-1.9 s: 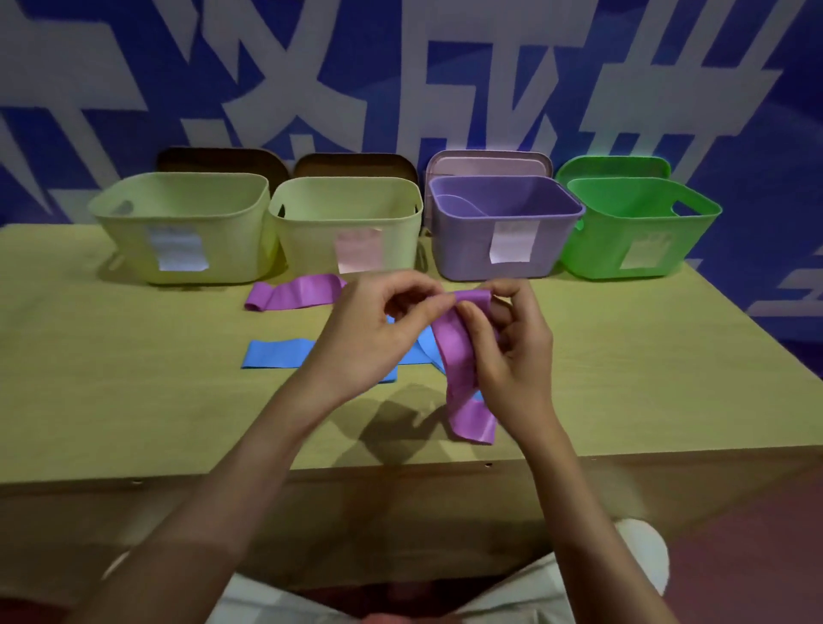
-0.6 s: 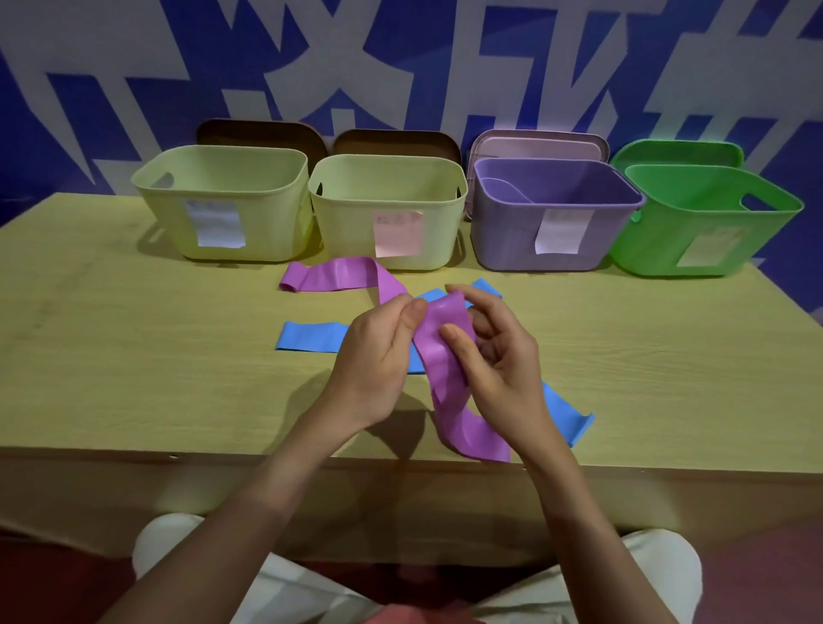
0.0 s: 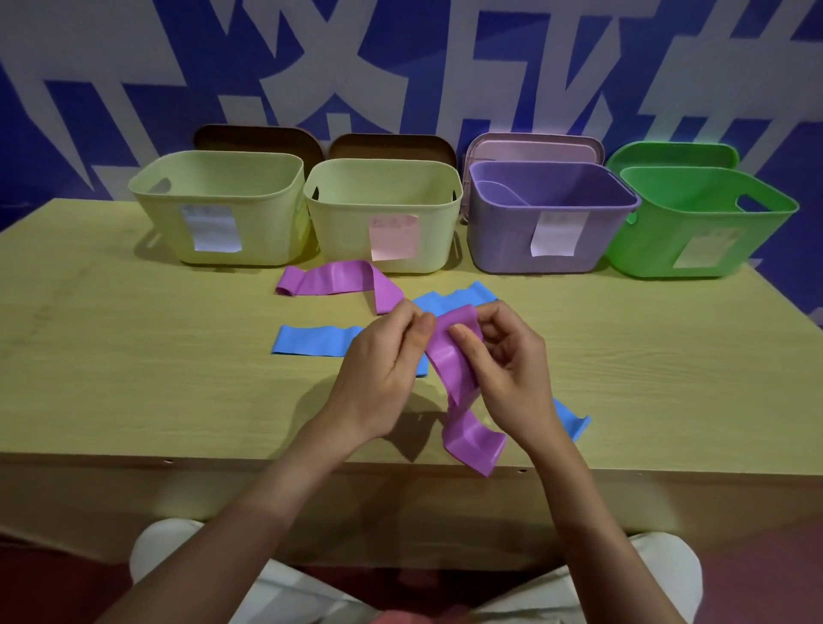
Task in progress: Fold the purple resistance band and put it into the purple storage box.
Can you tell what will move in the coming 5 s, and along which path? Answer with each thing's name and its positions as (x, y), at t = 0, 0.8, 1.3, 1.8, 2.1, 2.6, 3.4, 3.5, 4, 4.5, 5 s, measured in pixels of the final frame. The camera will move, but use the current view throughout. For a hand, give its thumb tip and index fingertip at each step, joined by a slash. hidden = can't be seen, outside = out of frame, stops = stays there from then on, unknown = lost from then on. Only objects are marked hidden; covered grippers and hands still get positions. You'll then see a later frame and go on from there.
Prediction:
purple resistance band: (458, 373) (463, 373) (471, 368) (464, 370) (468, 376) (458, 378) (460, 349) (464, 355) (465, 352) (473, 355) (470, 347)
left hand: (429, 313)/(414, 347) (422, 297)/(414, 344) (440, 314)/(425, 341) (426, 299)/(416, 337) (431, 306)/(415, 343) (432, 322)/(419, 337) (430, 306)/(427, 361) (430, 305)/(429, 353) (440, 313)/(424, 351) (450, 318)/(434, 342) (451, 317)/(438, 342)
right hand: (449, 327)/(454, 330) (459, 321)/(449, 299) (467, 315)/(454, 314) (456, 322)/(455, 290) (459, 329)/(454, 320) (447, 326)/(442, 317) (463, 324)/(461, 297) (466, 327)/(464, 305) (465, 330)/(460, 292) (468, 325)/(463, 313) (469, 329)/(464, 307)

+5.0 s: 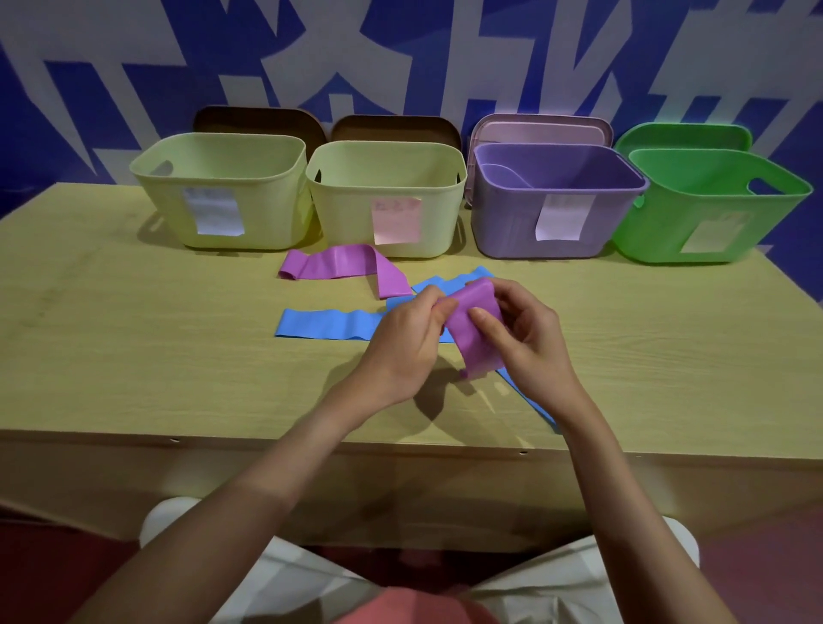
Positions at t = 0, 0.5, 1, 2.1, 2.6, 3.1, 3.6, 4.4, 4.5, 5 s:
purple resistance band: (472, 329) (459, 363) (447, 394) (453, 344) (461, 333) (460, 319) (465, 319) (505, 265) (519, 251) (534, 201)
left hand: (453, 298)/(440, 324) (427, 319)/(419, 365) (415, 366)/(412, 396) (422, 298)/(413, 341) (434, 283)/(426, 324) (430, 279)/(418, 320) (437, 293)/(425, 327) (478, 229)/(477, 269) (490, 226)/(486, 252) (509, 187)/(505, 210)
right hand: (472, 311)/(466, 289) (455, 336)/(452, 329) (435, 362)/(431, 358) (447, 326)/(446, 295) (463, 309)/(451, 304) (453, 316)/(448, 296) (448, 312)/(452, 303) (498, 259)/(516, 240) (508, 246)/(526, 227) (539, 208)/(550, 179)

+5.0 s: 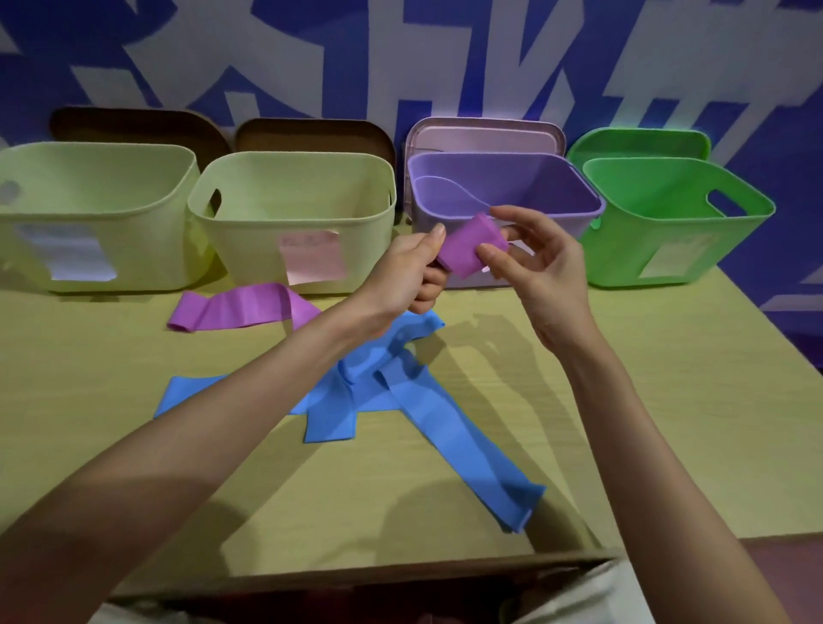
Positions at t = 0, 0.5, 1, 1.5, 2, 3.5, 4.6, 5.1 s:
purple resistance band: (471, 244) (504, 164) (533, 164) (509, 195) (498, 231) hidden hidden hidden
purple resistance band: (252, 304) (252, 304) (252, 304) (252, 304) (252, 304) (252, 304) (232, 309) (307, 322)
left hand: (440, 226)/(434, 258) (489, 152)/(479, 187) (531, 155)/(516, 149) (505, 193)/(506, 191) (486, 225)/(494, 227) (396, 148)/(398, 135) (172, 304)/(172, 304) (159, 306)/(178, 321)
right hand: (476, 253)/(489, 215) (515, 181)/(529, 154) (551, 161)/(549, 144) (543, 173)/(543, 162) (551, 192)/(547, 188) (459, 161)/(475, 114) (310, 319)/(306, 313) (425, 326)/(417, 304)

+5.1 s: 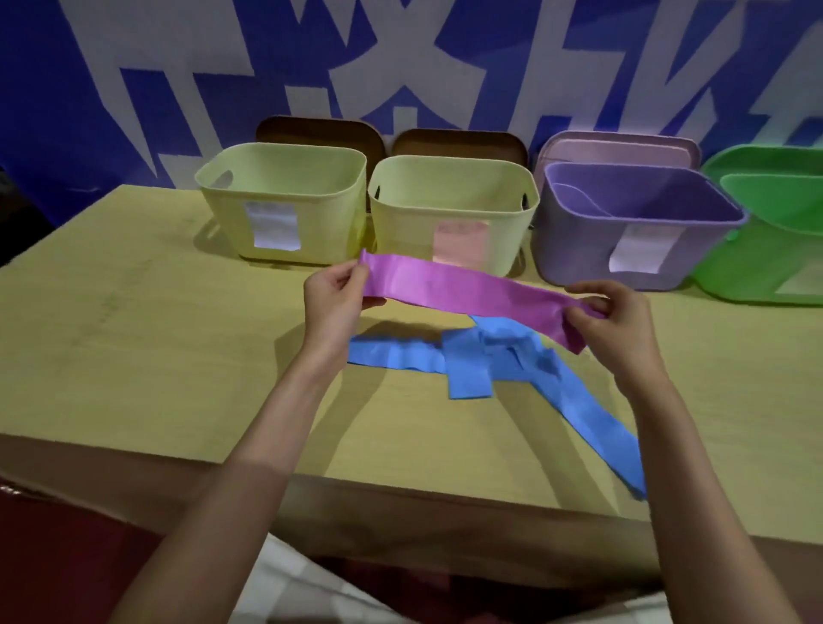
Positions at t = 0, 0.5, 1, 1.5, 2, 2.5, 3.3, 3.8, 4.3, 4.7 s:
purple resistance band: (473, 292) (656, 386) (697, 368) (697, 364) (701, 381) stops
left hand: (362, 266)/(380, 278) (545, 324)/(572, 294) (648, 445)/(658, 437) (724, 449)/(724, 436) (672, 446)/(681, 437) (685, 452)/(683, 447) (661, 456)/(663, 459) (618, 445)/(668, 453) (614, 450)/(682, 437) (611, 439)/(691, 428)
right hand: (566, 311)/(561, 290) (762, 417)/(789, 401) (758, 296)/(755, 277) (697, 291)/(697, 278) (758, 390)/(749, 382) (712, 468)/(712, 461) (711, 482)/(703, 478) (718, 501)/(701, 472) (726, 514)/(705, 456) (717, 498)/(697, 461)

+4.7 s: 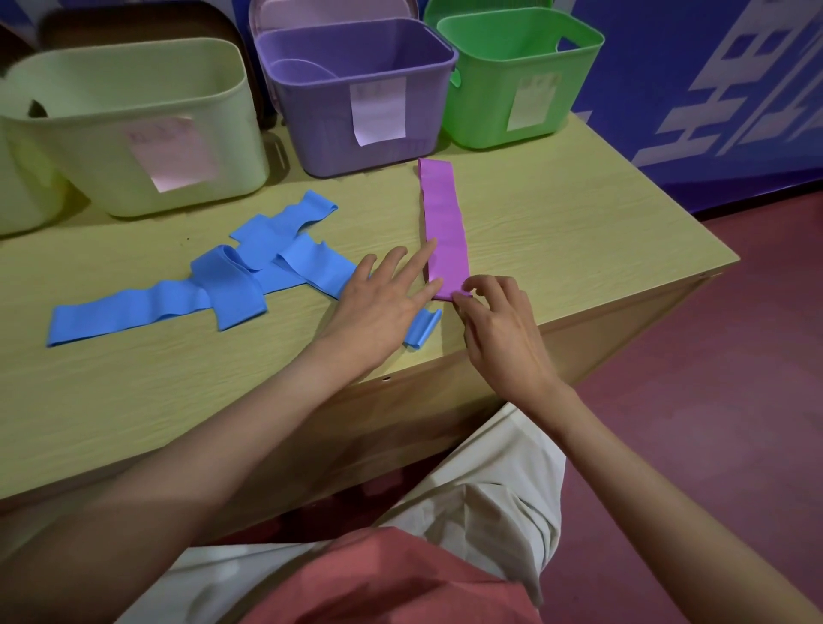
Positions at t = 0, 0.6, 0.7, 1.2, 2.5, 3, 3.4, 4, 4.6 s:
purple resistance band: (444, 229) (444, 224) (443, 223) (441, 221) (310, 201) (303, 222) (280, 211) (297, 233) (287, 233)
left hand: (387, 304)/(445, 267) (440, 280)/(438, 271) (445, 288)/(438, 281) (425, 260)/(425, 266) (269, 145)/(273, 137) (246, 154)/(259, 182) (234, 161)/(246, 195) (236, 162)/(251, 222) (240, 158)/(266, 234)
right hand: (478, 317)/(459, 294) (464, 291)/(458, 286) (464, 289)/(460, 286) (446, 282)/(453, 270) (307, 156)/(309, 122) (300, 171)/(296, 154) (274, 189)/(275, 147) (291, 196)/(279, 181) (282, 196)/(268, 167)

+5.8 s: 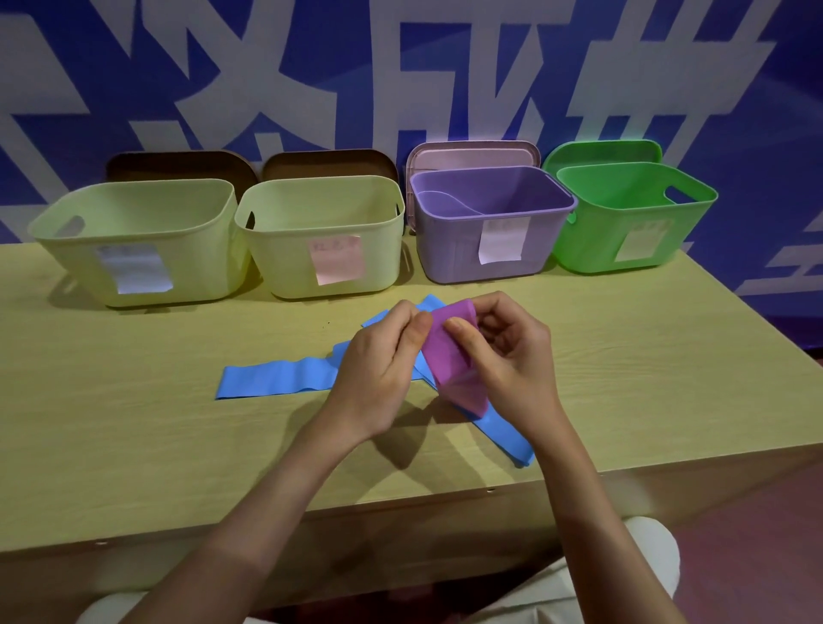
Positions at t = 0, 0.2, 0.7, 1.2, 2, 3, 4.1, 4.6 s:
purple resistance band: (453, 354) (447, 353) (448, 359) (447, 362) (449, 349) (458, 353) (455, 370) (454, 371)
left hand: (422, 305)/(409, 344) (417, 302)/(408, 347) (415, 293)/(401, 347) (415, 299)/(404, 341) (426, 316)/(420, 335) (437, 321)/(421, 359) (430, 322)/(416, 356) (425, 319)/(407, 376)
right hand: (446, 323)/(452, 318) (443, 327)/(447, 312) (450, 323)/(443, 303) (441, 328)/(441, 307) (447, 323)/(445, 321) (452, 334)/(460, 312) (449, 345)/(449, 312) (450, 350)/(448, 336)

